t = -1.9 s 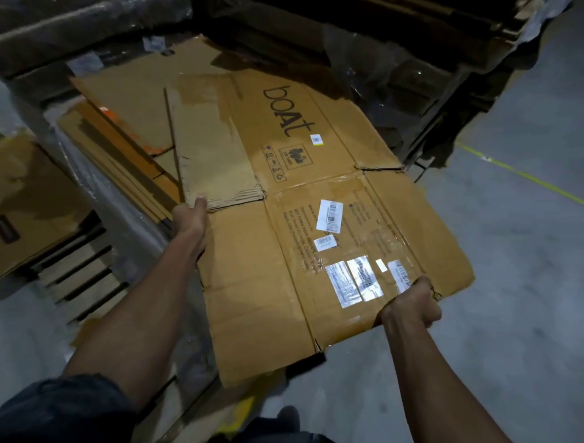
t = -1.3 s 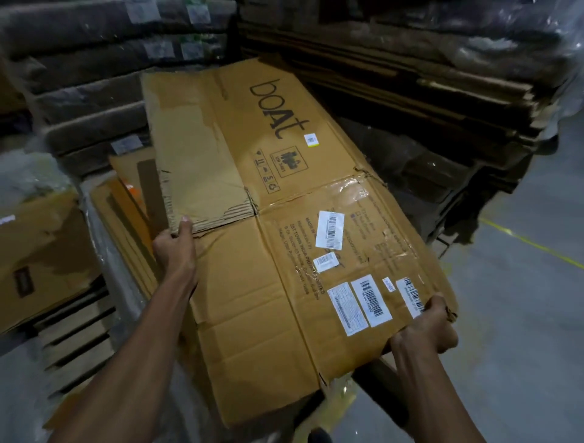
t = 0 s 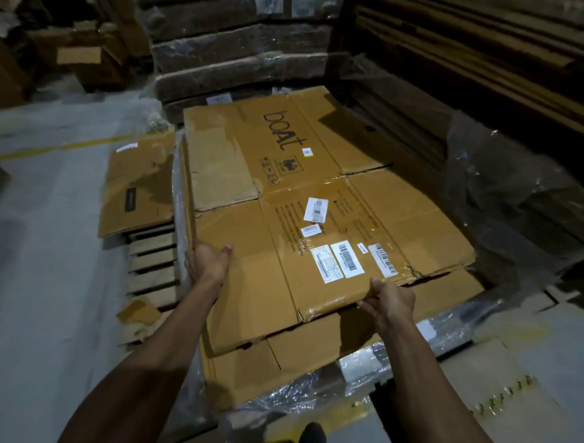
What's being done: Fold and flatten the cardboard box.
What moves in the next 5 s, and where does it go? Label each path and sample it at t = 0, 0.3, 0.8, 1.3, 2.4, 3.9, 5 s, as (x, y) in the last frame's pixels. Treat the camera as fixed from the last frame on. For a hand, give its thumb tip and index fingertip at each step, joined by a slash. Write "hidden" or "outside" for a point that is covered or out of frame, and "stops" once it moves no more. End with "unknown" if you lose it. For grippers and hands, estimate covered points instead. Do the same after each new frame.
flattened brown boAt carton: (308, 196) (311, 186) (310, 179) (308, 179) hidden hidden hidden
tan cardboard box with yellow tape: (502, 397) (502, 397) (502, 397) (502, 397) (502, 397) outside outside
left hand: (228, 245)/(199, 246) (234, 225)/(207, 213) (305, 285)/(289, 242) (312, 279)/(304, 249) (495, 410)/(477, 402) (445, 427)/(419, 399) outside
right hand: (371, 284)/(371, 284) (368, 259)/(373, 258) (360, 246)/(367, 253) (376, 265)/(379, 282) outside outside outside

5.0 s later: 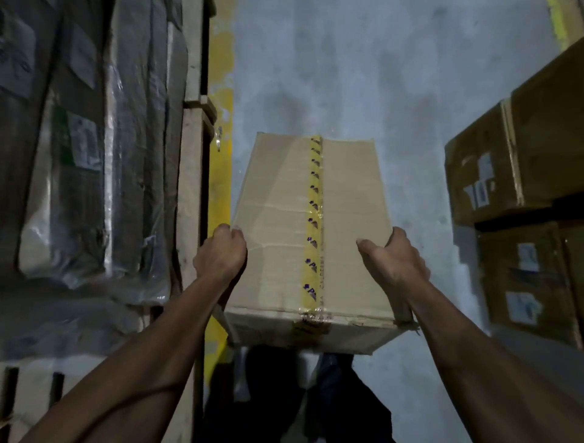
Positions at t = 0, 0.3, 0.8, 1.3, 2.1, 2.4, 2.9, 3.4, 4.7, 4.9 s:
tan cardboard box with yellow tape: (313, 237) (309, 250) (313, 251) (311, 264) (311, 277) (308, 350) (305, 419) (319, 382) outside outside
left hand: (233, 227)/(228, 234) (248, 255)/(231, 253) (259, 264)/(239, 257) (271, 307)/(255, 277) (279, 334)/(251, 283) (271, 354)/(241, 294) (262, 349)/(220, 305) (263, 343)/(247, 291) outside/(226, 372) outside/(214, 338)
right hand: (362, 239)/(387, 237) (354, 272)/(375, 265) (353, 272)/(377, 266) (332, 310)/(361, 285) (333, 338)/(368, 300) (353, 365)/(392, 329) (396, 385)/(440, 347) (391, 365)/(428, 326) outside/(451, 430) outside/(477, 399)

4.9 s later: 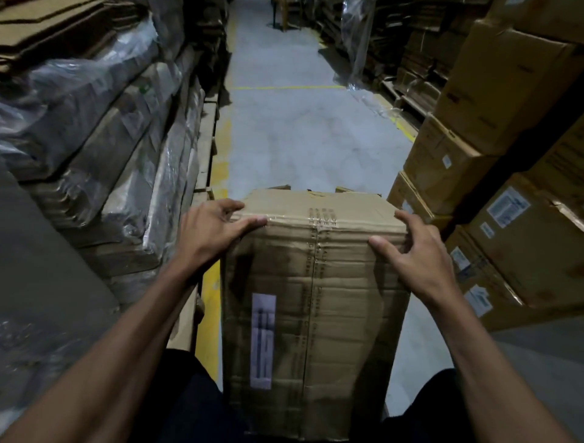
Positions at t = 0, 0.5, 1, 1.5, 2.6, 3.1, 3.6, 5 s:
tan cardboard box with yellow tape: (313, 306) (308, 279) (320, 271) (309, 268) (308, 280) (306, 278) (298, 276) (303, 281)
left hand: (265, 217)/(244, 203) (257, 208)/(242, 212) (281, 271)/(267, 278) (269, 263)/(258, 277) (268, 293)/(263, 275) (315, 292)/(304, 287) (273, 277)/(262, 271) (251, 303)/(244, 311)
right hand: (371, 237)/(393, 209) (361, 236)/(378, 235) (358, 283)/(380, 282) (352, 271)/(364, 279) (336, 292)/(358, 276) (334, 292)/(356, 276) (333, 291)/(356, 276) (300, 285)/(307, 279)

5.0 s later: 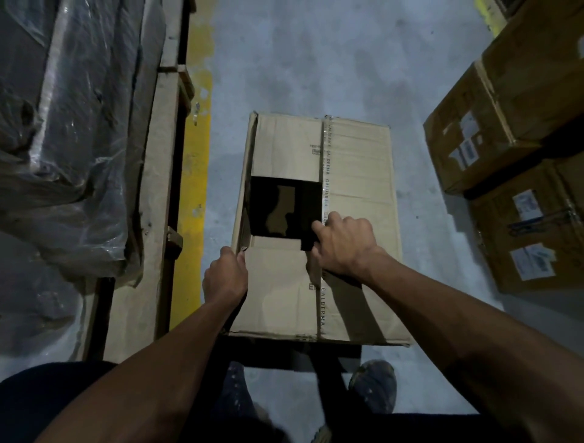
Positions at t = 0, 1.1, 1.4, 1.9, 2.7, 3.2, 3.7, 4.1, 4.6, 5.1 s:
tan cardboard box with yellow tape: (315, 228) (320, 236) (318, 232) (320, 209) (320, 212) (315, 240) (315, 227) (306, 263) (305, 259) (308, 244)
left hand: (238, 251)/(229, 261) (239, 253)/(228, 264) (237, 252)/(227, 264) (242, 223)/(231, 223) (301, 219)/(291, 222) (316, 327)/(302, 300) (312, 328)/(291, 313) (308, 372)/(283, 344) (321, 234)/(311, 250) (312, 169)/(313, 167)
right hand: (311, 239)/(320, 228) (417, 230)/(435, 233) (389, 244)/(404, 247) (396, 228)/(402, 226) (394, 244)/(385, 244) (400, 280)/(399, 279) (396, 279)/(395, 277) (390, 315)/(391, 306) (382, 234)/(395, 225) (377, 208)/(389, 201)

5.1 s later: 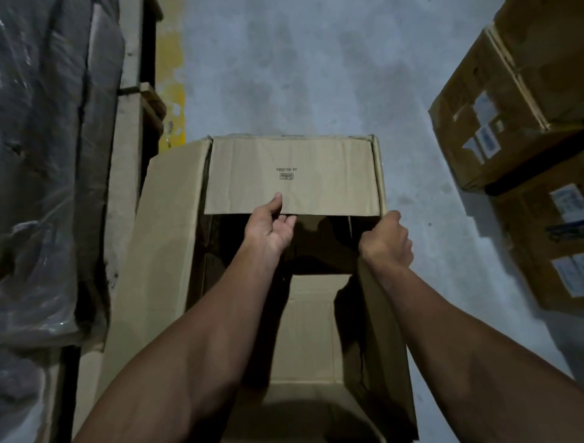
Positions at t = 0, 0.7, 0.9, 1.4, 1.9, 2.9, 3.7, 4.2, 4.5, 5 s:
tan cardboard box with yellow tape: (292, 288) (291, 247) (292, 246) (293, 251) (287, 271) (290, 285) (280, 289) (299, 300) (315, 272) (294, 248)
left hand: (287, 196)/(290, 193) (298, 138)/(289, 101) (295, 145)/(292, 111) (299, 150)/(293, 130) (249, 210)/(235, 178) (201, 299)/(193, 304) (121, 303)/(112, 309) (108, 308)/(94, 273) (285, 313)/(270, 245) (360, 380)/(352, 326)
right hand: (374, 234)/(389, 222) (373, 234)/(381, 224) (371, 234)/(381, 222) (370, 234)/(382, 222) (382, 252)/(392, 234) (387, 297)/(387, 279) (460, 311)/(454, 285) (502, 336)/(501, 306) (520, 313)/(527, 288) (509, 303)/(518, 276)

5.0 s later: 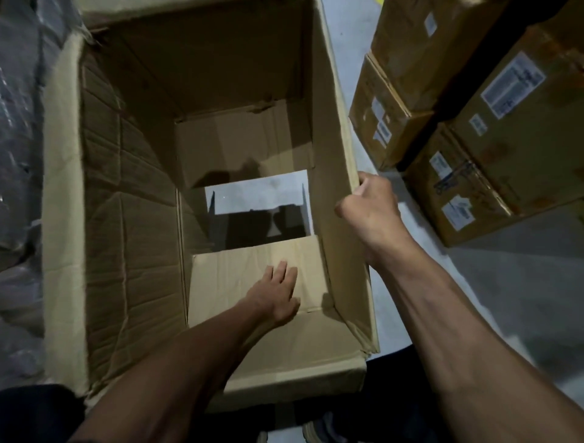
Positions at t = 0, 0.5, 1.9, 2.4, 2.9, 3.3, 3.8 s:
tan cardboard box with yellow tape: (233, 201) (234, 207) (220, 119) outside hidden hidden hidden
left hand: (299, 297)/(293, 265) (300, 305)/(288, 313) (81, 103)/(83, 106) outside unknown
right hand: (338, 198)/(337, 181) (340, 200)/(338, 184) (360, 121)/(355, 110) unknown

